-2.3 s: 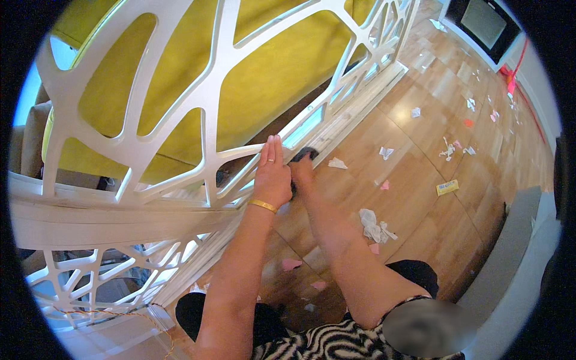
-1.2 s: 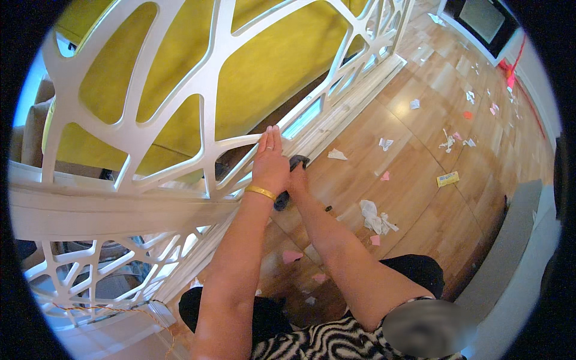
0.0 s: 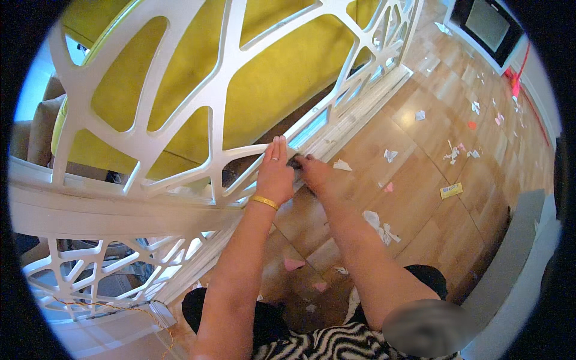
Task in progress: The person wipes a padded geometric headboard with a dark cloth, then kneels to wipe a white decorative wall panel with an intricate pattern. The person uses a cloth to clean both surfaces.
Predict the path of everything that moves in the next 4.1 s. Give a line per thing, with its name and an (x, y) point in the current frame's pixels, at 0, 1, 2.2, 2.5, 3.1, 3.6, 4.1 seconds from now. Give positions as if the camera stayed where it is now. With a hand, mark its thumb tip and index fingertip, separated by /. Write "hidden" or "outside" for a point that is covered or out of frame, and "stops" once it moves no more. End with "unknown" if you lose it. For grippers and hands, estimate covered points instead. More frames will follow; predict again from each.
dark blue-gray cloth: (294, 163) (333, 94) (297, 156) (256, 138) (241, 80) (276, 59) (295, 58)
left hand: (288, 180)/(285, 171) (293, 174)/(290, 169) (272, 167)/(270, 151) (290, 149)/(285, 131) (297, 152)/(293, 147) (272, 93)/(269, 76) (279, 78)/(273, 61)
right hand: (301, 168)/(301, 157) (329, 100)/(333, 91) (286, 137)/(285, 130) (254, 109)/(256, 94) (251, 105)/(227, 71) (279, 83)/(272, 47) (298, 61)/(282, 32)

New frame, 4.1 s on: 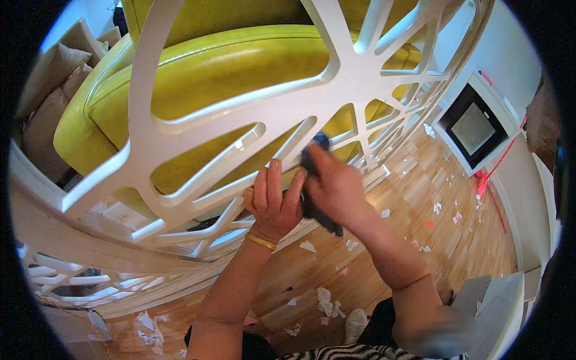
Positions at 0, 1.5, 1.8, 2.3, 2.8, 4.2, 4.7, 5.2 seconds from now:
dark blue-gray cloth: (312, 171) (363, 138) (356, 157) (348, 161) (314, 134) (240, 158) (313, 97) (365, 117)
left hand: (295, 185)/(297, 171) (318, 183)/(319, 173) (316, 183)/(319, 172) (317, 185)/(317, 173) (307, 190)/(312, 182) (267, 195)/(249, 180) (290, 175)/(292, 143) (305, 160)/(309, 129)
right hand: (313, 174)/(310, 143) (366, 138)/(368, 115) (359, 139)/(366, 115) (345, 137)/(349, 102) (317, 146)/(322, 107) (267, 177)/(242, 141) (322, 127)/(322, 77) (365, 105)/(384, 70)

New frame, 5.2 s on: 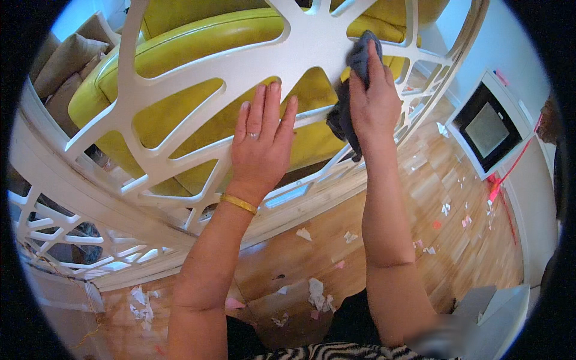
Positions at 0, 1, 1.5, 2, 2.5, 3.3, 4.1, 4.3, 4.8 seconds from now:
dark blue-gray cloth: (351, 90) (383, 87) (386, 114) (353, 133) (326, 146) (364, 131) (337, 152) (349, 148) (331, 191)
left hand: (290, 132)/(292, 100) (295, 130)/(301, 114) (298, 135)/(305, 114) (291, 139)/(301, 116) (286, 144)/(298, 119) (291, 206)/(297, 186) (288, 215)/(295, 184) (295, 211)/(301, 185) (295, 220)/(299, 185)
right hand: (351, 79)/(368, 44) (384, 79)/(401, 49) (386, 106)/(398, 81) (357, 120)/(361, 96) (327, 146)/(346, 118) (365, 144)/(366, 127) (341, 160)/(343, 139) (353, 161)/(350, 142) (345, 179)/(348, 166)

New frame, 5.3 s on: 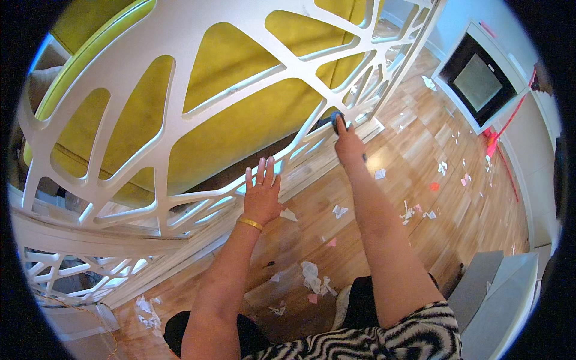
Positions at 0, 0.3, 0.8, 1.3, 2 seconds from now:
dark blue-gray cloth: (337, 123) (311, 175) (304, 170) (307, 170) (289, 194)
left hand: (280, 205)/(278, 179) (281, 202)/(276, 183) (284, 204)/(279, 185) (282, 204)/(279, 190) (279, 201)/(279, 192)
right hand: (344, 138)/(339, 117) (307, 156)/(302, 138) (306, 153)/(305, 133) (308, 154)/(325, 138) (288, 172)/(288, 155)

